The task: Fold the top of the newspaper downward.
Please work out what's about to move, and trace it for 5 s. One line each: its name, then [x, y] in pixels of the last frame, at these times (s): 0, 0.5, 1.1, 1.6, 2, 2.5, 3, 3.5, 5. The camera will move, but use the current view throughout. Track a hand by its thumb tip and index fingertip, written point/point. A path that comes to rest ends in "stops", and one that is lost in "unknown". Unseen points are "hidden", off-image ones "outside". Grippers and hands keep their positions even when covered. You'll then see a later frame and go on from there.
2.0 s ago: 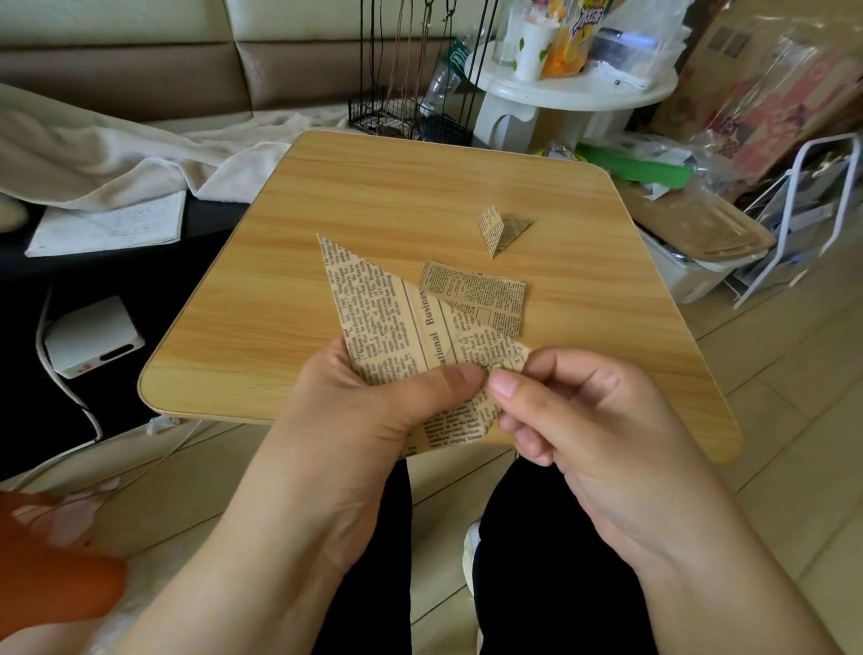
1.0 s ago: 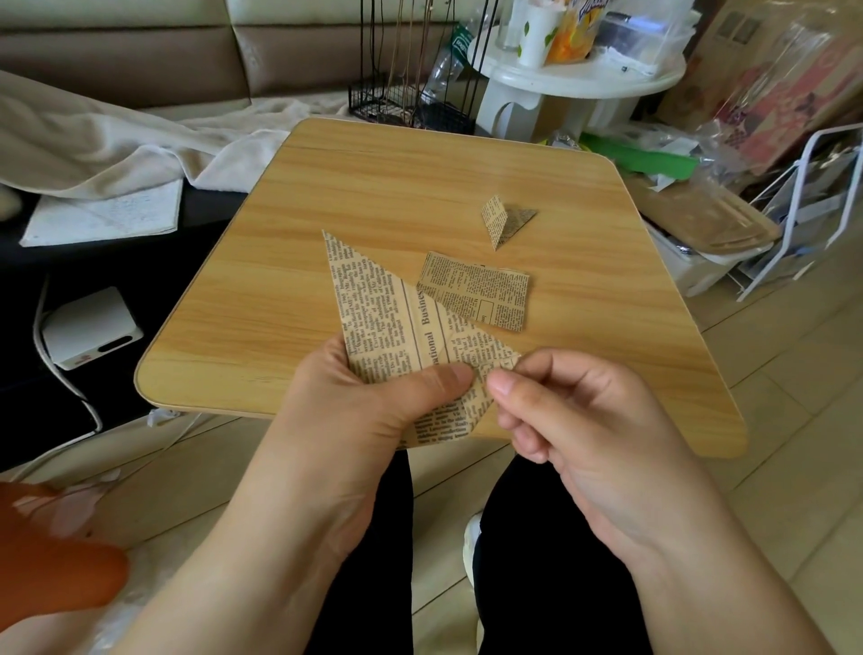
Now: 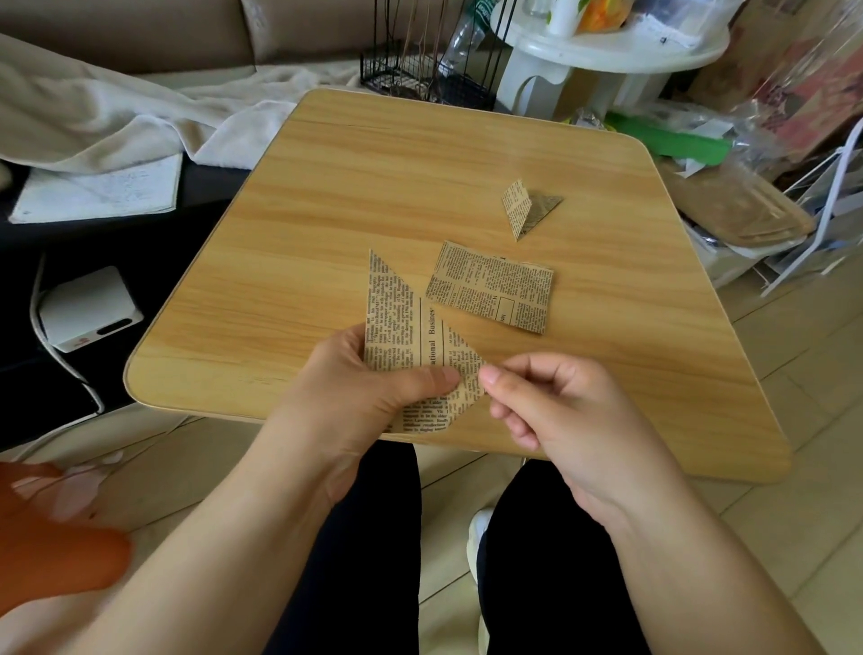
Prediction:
folded brown newspaper triangle: [414, 351] [426, 360] [427, 357] [430, 357] [432, 365] [432, 367] [431, 366] [433, 368] [447, 385]
left hand: [460, 385]/[446, 340] [452, 433]/[450, 408] [444, 433]/[444, 405] [451, 411]/[442, 410] [432, 410]/[430, 416] [433, 407]/[430, 414] [428, 409]/[429, 413] [424, 409]/[428, 410] [434, 413]/[418, 402]
right hand: [476, 371]/[478, 387] [470, 379]/[469, 404] [475, 421]/[455, 399] [453, 400]/[459, 402] [457, 402]/[478, 404] [474, 403]/[486, 403] [452, 405]/[479, 401] [476, 402]/[484, 404] [485, 418]/[500, 423]

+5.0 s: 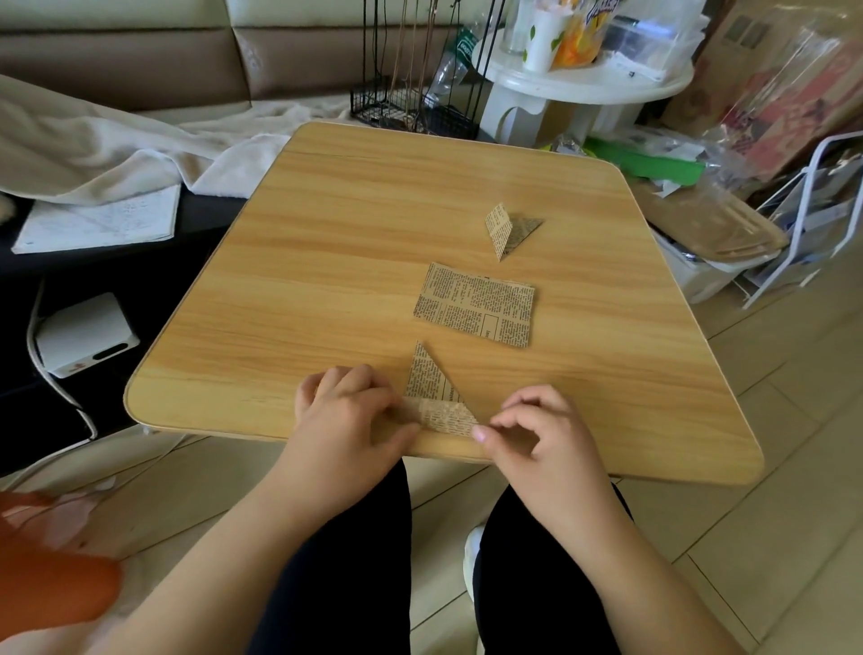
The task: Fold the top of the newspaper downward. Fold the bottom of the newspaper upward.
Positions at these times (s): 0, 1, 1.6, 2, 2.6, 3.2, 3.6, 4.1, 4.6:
folded brown newspaper triangle: [434, 398] [431, 395] [434, 392] [434, 404] [434, 403] [418, 433] [449, 383] [448, 373] [449, 381]
left hand: [421, 424]/[407, 415] [421, 407]/[413, 400] [446, 414]/[432, 416] [411, 415]/[398, 421] [389, 406]/[378, 419] [348, 421]/[362, 406] [415, 404]/[425, 395] [433, 378]/[432, 382] [395, 376]/[392, 384]
right hand: [472, 429]/[486, 433] [437, 418]/[457, 425] [442, 425]/[461, 430] [476, 426]/[494, 439] [485, 432]/[505, 442] [469, 444]/[458, 441] [466, 385]/[472, 378] [445, 395]/[459, 400] [487, 402]/[506, 410]

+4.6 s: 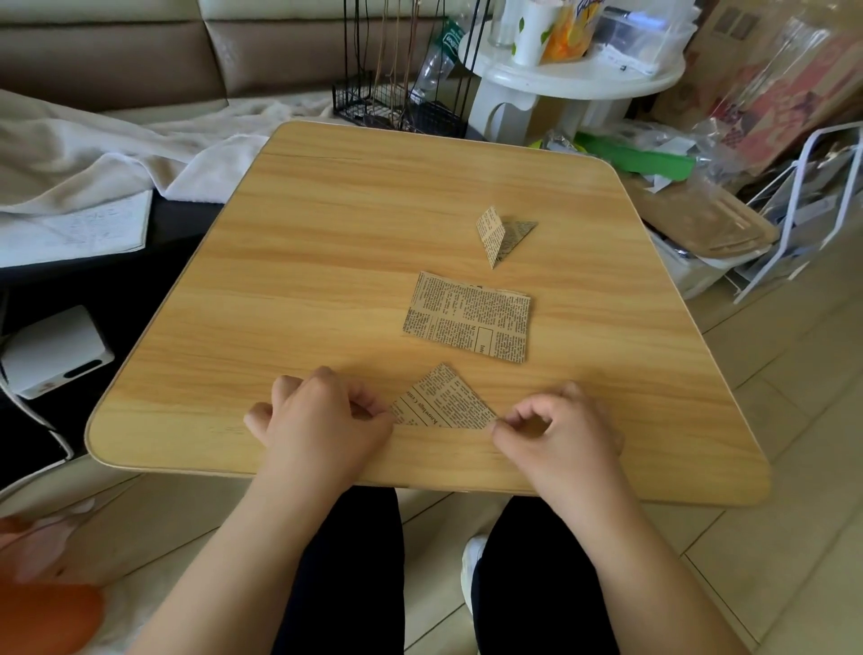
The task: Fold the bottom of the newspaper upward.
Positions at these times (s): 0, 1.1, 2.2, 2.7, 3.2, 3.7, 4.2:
folded brown newspaper triangle: [442, 402] [437, 406] [449, 245] stops
brown newspaper sheet: [468, 316] [468, 316] [468, 316] [462, 317] [488, 343] [547, 437] [566, 452]
left hand: [384, 399]/[382, 407] [385, 397]/[379, 404] [355, 382]/[358, 387] [360, 405]/[356, 397] [413, 450]/[393, 332] [526, 494]/[520, 447] [520, 504]/[507, 479]
right hand: [483, 423]/[503, 433] [436, 424]/[458, 401] [481, 260]/[491, 251] [463, 351]/[474, 320] [529, 331]/[513, 325] [628, 438]/[632, 416] [698, 562]/[619, 369]

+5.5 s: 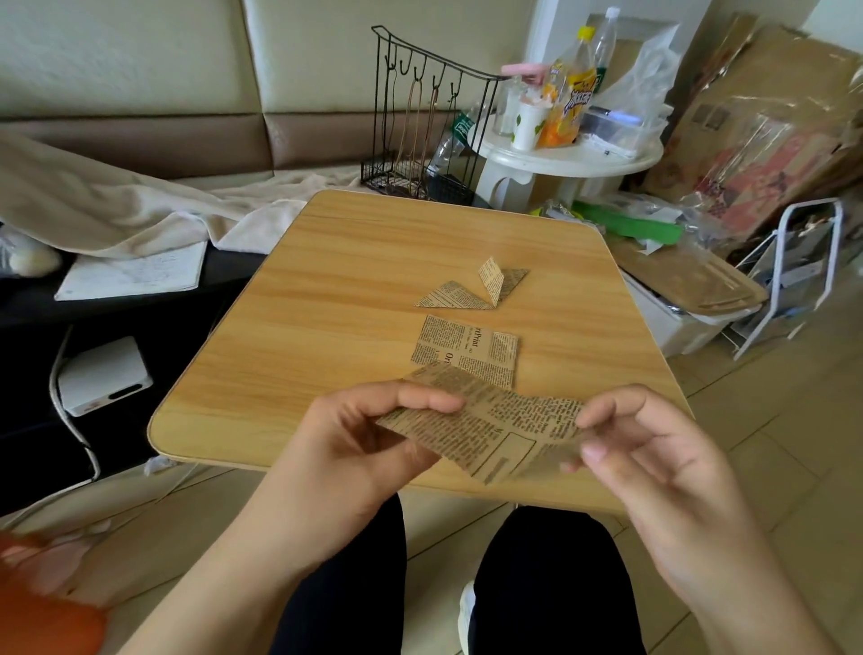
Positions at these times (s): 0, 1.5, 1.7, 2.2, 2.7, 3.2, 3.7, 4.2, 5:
brown newspaper sheet: [485, 423] [535, 427] [531, 379] [522, 372] [480, 391] [505, 426] [503, 403] [512, 396] [506, 407]
left hand: [461, 458]/[470, 403] [479, 478]/[491, 424] [476, 467]/[460, 442] [463, 419]/[449, 435] [445, 414]/[413, 409] [452, 412]/[439, 369] [443, 401]/[440, 364] [431, 380]/[433, 359] [415, 384]/[425, 361]
right hand: [577, 455]/[575, 431] [569, 507]/[534, 432] [567, 452]/[545, 445] [548, 380]/[548, 411] [512, 391]/[572, 370] [486, 439]/[492, 318] [499, 389]/[482, 367] [517, 379]/[494, 356] [483, 381]/[484, 369]

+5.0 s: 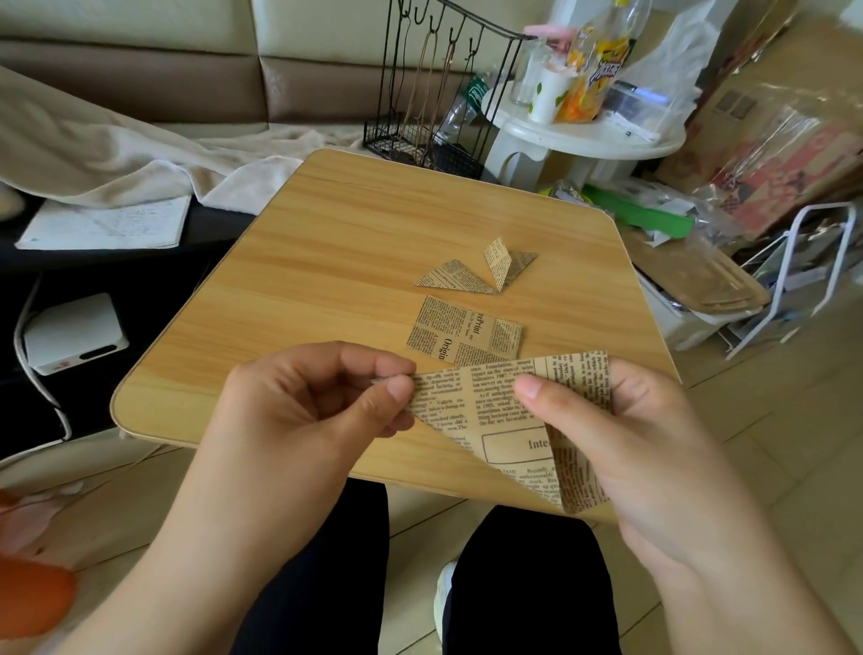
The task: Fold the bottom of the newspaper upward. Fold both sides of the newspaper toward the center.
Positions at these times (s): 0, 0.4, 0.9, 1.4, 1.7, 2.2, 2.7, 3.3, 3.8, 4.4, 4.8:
brown newspaper sheet: [519, 419] [528, 416] [513, 421] [511, 432] [514, 436] [510, 456] [479, 431] [481, 422] [476, 405] [480, 413] [483, 419]
left hand: [417, 387]/[430, 359] [435, 406]/[435, 365] [418, 400]/[422, 376] [450, 411]/[442, 390] [473, 400]/[488, 372] [484, 415]/[493, 390] [393, 434]/[403, 427] [442, 447]/[448, 423] [437, 440]/[448, 432] stops
right hand: [497, 388]/[496, 371] [545, 396]/[511, 370] [490, 395]/[501, 374] [500, 403]/[487, 386] [514, 408]/[489, 388] [483, 438]/[490, 410] [454, 410]/[461, 405] [450, 396]/[460, 398] [482, 454]/[457, 437] [469, 447]/[472, 467] [485, 446]/[501, 464]

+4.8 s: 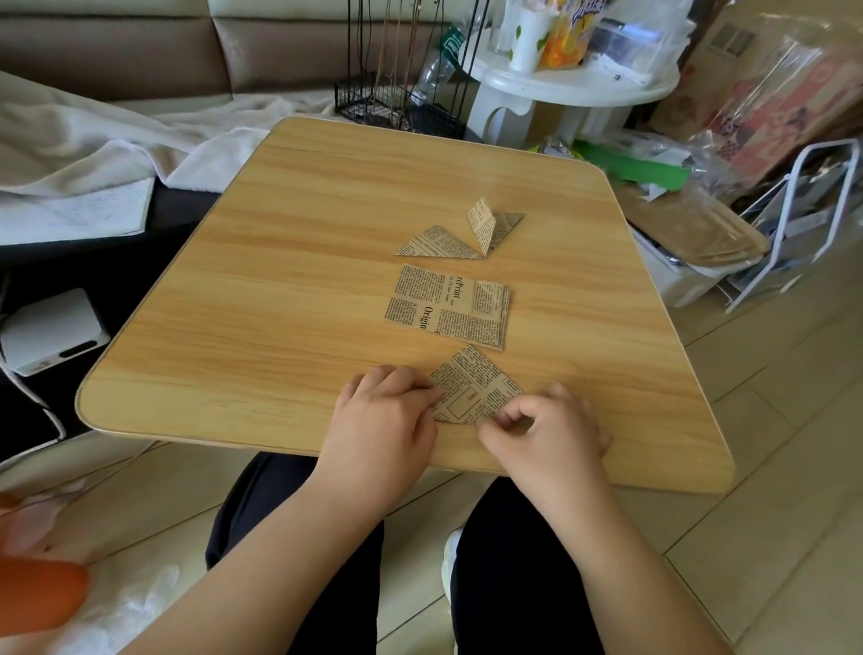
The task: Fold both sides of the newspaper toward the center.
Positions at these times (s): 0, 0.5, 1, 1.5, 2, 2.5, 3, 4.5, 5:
brown newspaper sheet: [471, 389] [471, 389] [465, 378] [458, 387] [453, 390] [461, 382] [477, 392] [475, 387] [467, 391]
left hand: [426, 409]/[439, 402] [427, 409]/[440, 404] [437, 415]/[441, 414] [398, 413]/[395, 416] [355, 401]/[360, 405] [427, 393]/[411, 400] [419, 398]/[411, 405] [444, 402]/[417, 413] [394, 397]/[386, 405]
right hand: [475, 416]/[492, 433] [506, 413]/[515, 413] [448, 422]/[453, 427] [447, 423]/[456, 434] [448, 424]/[459, 436] [427, 411]/[454, 427] [449, 417]/[470, 424] stops

